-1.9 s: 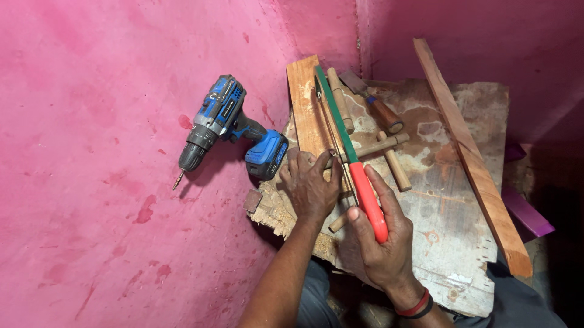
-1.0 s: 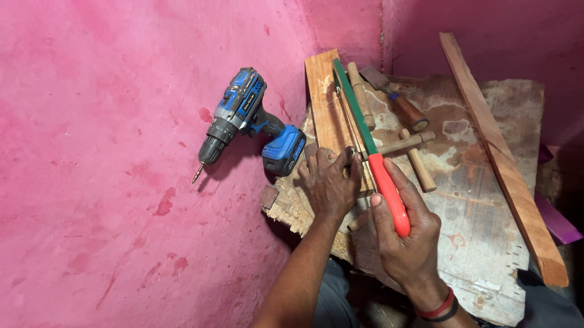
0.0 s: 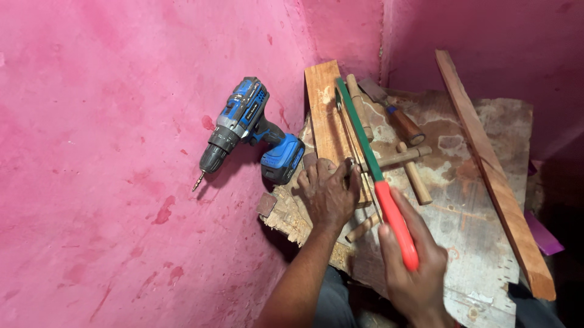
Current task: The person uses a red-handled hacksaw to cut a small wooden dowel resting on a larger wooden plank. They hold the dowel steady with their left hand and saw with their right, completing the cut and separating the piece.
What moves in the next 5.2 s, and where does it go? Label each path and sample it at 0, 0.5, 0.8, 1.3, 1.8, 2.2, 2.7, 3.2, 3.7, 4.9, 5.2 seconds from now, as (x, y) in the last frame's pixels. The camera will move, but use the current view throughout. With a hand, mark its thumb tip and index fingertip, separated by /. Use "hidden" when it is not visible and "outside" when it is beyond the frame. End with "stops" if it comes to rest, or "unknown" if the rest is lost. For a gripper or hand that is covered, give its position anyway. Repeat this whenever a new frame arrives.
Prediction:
red-handled hacksaw with green frame: (375, 170) (389, 183) (375, 169) (383, 175) (378, 159) (385, 178) (383, 173) (382, 171) (382, 170) (382, 169) (381, 174)
left hand: (358, 166)/(347, 167) (357, 165)/(347, 160) (354, 163)/(345, 159) (355, 164)/(348, 161) (357, 163)/(342, 155) (355, 166)/(342, 158) (355, 168)/(345, 161) stops
right hand: (384, 226)/(398, 191) (397, 238)/(414, 207) (383, 226)/(397, 194) (393, 238)/(407, 206) (390, 218)/(401, 182) (408, 242)/(412, 203) (404, 235)/(409, 204) (402, 229)/(406, 194) (397, 225)/(399, 193) (394, 224)/(398, 191) (394, 234)/(399, 200)

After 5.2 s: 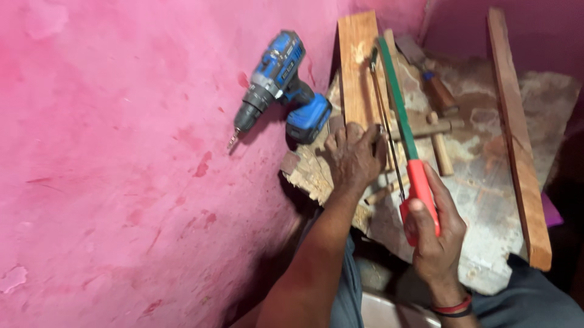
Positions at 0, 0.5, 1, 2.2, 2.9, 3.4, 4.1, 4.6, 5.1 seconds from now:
right hand: (418, 203)/(427, 172) (482, 152)/(460, 132) (580, 129)/(538, 94) (421, 159)/(422, 143) (403, 196)/(409, 159) (441, 244)/(421, 136) (532, 134)/(549, 89) (522, 167)/(518, 118) (408, 208)/(438, 169)

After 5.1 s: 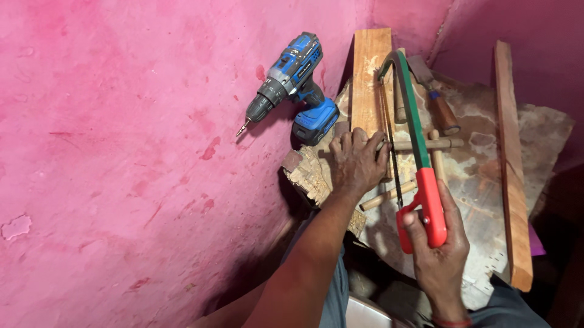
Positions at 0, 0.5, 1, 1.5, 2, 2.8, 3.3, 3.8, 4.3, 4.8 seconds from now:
red-handled hacksaw with green frame: (420, 150) (421, 168) (422, 168) (420, 168) (421, 168) (419, 146) (420, 151) (422, 161) (427, 162) (421, 153)
right hand: (406, 218)/(439, 184) (424, 217)/(443, 192) (423, 217)/(442, 192) (423, 219)/(440, 194) (425, 220)/(443, 196) (422, 199)/(438, 174) (423, 202)/(439, 178) (427, 211)/(444, 187) (430, 213)/(446, 189) (424, 205)/(440, 180)

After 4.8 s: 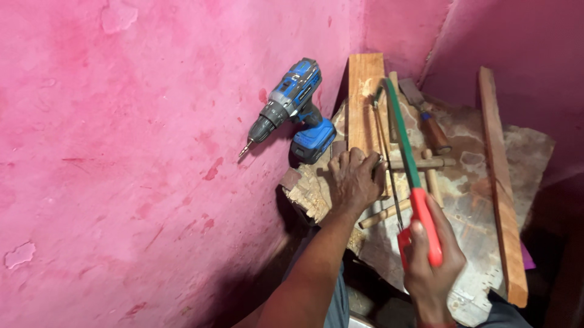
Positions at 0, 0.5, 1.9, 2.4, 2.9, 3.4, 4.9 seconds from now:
red-handled hacksaw with green frame: (412, 173) (409, 168) (410, 159) (408, 148) (404, 143) (400, 138) (405, 148)
right hand: (419, 223)/(432, 199) (415, 215)/(429, 193) (413, 204)/(427, 182) (413, 196)/(426, 174) (408, 187)/(420, 167) (404, 184)/(416, 163) (410, 192)/(423, 170)

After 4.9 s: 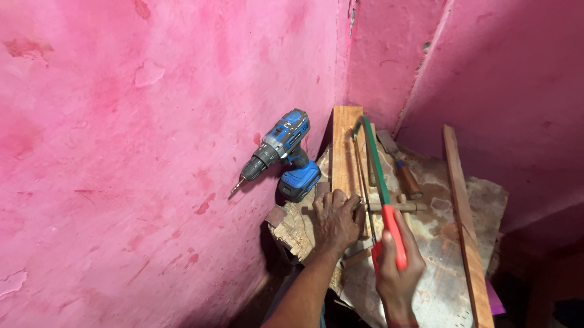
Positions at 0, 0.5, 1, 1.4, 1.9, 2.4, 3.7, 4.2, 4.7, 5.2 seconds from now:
red-handled hacksaw with green frame: (384, 193) (386, 203) (387, 219) (387, 215) (384, 201) (383, 192) (390, 224) (387, 211) (385, 196) (383, 191)
right hand: (388, 234)/(400, 214) (391, 243)/(403, 224) (392, 263)/(405, 242) (392, 259)/(404, 237) (390, 246)/(402, 225) (387, 235)/(400, 214) (395, 266)/(406, 244) (391, 256)/(403, 234) (388, 240)/(399, 220) (388, 234)/(398, 216)

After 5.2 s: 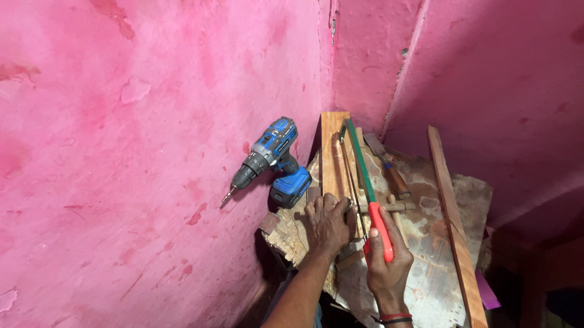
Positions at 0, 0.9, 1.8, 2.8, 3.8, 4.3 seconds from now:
red-handled hacksaw with green frame: (370, 191) (377, 224) (372, 200) (372, 203) (382, 228) (382, 235)
right hand: (376, 233)/(386, 214) (386, 269)/(396, 246) (381, 244)/(390, 222) (380, 247)/(390, 226) (392, 276)/(399, 253) (392, 280)/(401, 255)

